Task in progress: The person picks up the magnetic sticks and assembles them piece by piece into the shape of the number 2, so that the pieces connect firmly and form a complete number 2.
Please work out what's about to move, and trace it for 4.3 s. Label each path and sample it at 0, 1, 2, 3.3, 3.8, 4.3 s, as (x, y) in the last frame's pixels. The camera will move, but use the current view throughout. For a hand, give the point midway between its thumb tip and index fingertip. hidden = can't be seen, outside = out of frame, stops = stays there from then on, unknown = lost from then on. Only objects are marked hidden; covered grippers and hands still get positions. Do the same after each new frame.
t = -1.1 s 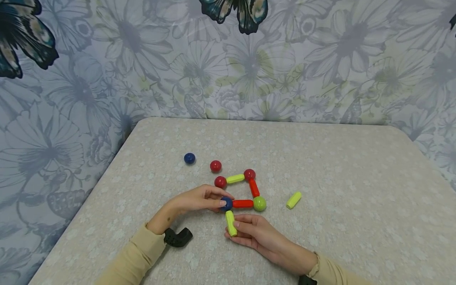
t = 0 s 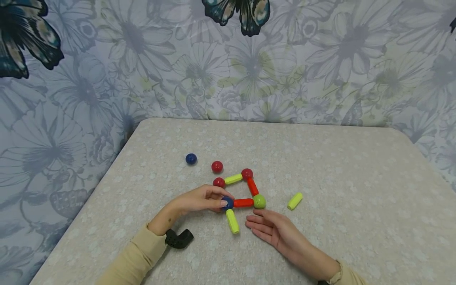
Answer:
left hand: (224, 201) (223, 203) (224, 204) (198, 164) (209, 163) (214, 165)
right hand: (251, 211) (254, 199) stops

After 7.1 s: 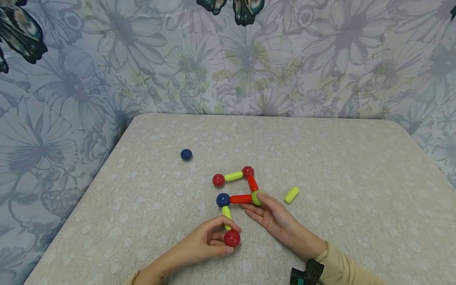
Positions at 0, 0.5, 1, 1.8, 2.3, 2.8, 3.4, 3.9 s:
magnetic stick and ball assembly: (241, 199) (240, 198) (239, 198) (238, 196) (236, 191) stops
yellow-green magnetic stick: (227, 218) (227, 216) (225, 215) (224, 213) (223, 207) stops
red magnetic ball: (232, 238) (230, 234) (229, 233) (229, 232) (227, 225) (227, 224) (226, 224) (222, 224)
yellow-green magnetic stick: (291, 195) (291, 195) (291, 195) (291, 197) (287, 198) (255, 213) (245, 222) (241, 223)
left hand: (231, 239) (229, 235) (229, 233) (227, 231) (224, 223) stops
right hand: (248, 193) (247, 195) (250, 192) (284, 202) (281, 199) (249, 216) (239, 224) (235, 225)

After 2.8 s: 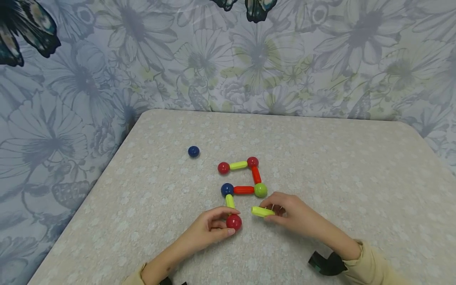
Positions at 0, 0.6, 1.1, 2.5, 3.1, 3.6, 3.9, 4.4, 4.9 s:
yellow-green magnetic stick: (263, 212) (253, 221) (249, 222) (247, 224) (247, 225) (248, 225) (246, 224) (244, 223) (244, 220)
blue magnetic ball: (194, 151) (194, 151) (194, 151) (194, 151) (194, 151) (194, 152) (196, 154) (220, 174) (248, 202)
left hand: (232, 221) (231, 221) (231, 221) (220, 212) (181, 144) (192, 151) (193, 152) (217, 174) (244, 202)
right hand: (257, 215) (246, 223) stops

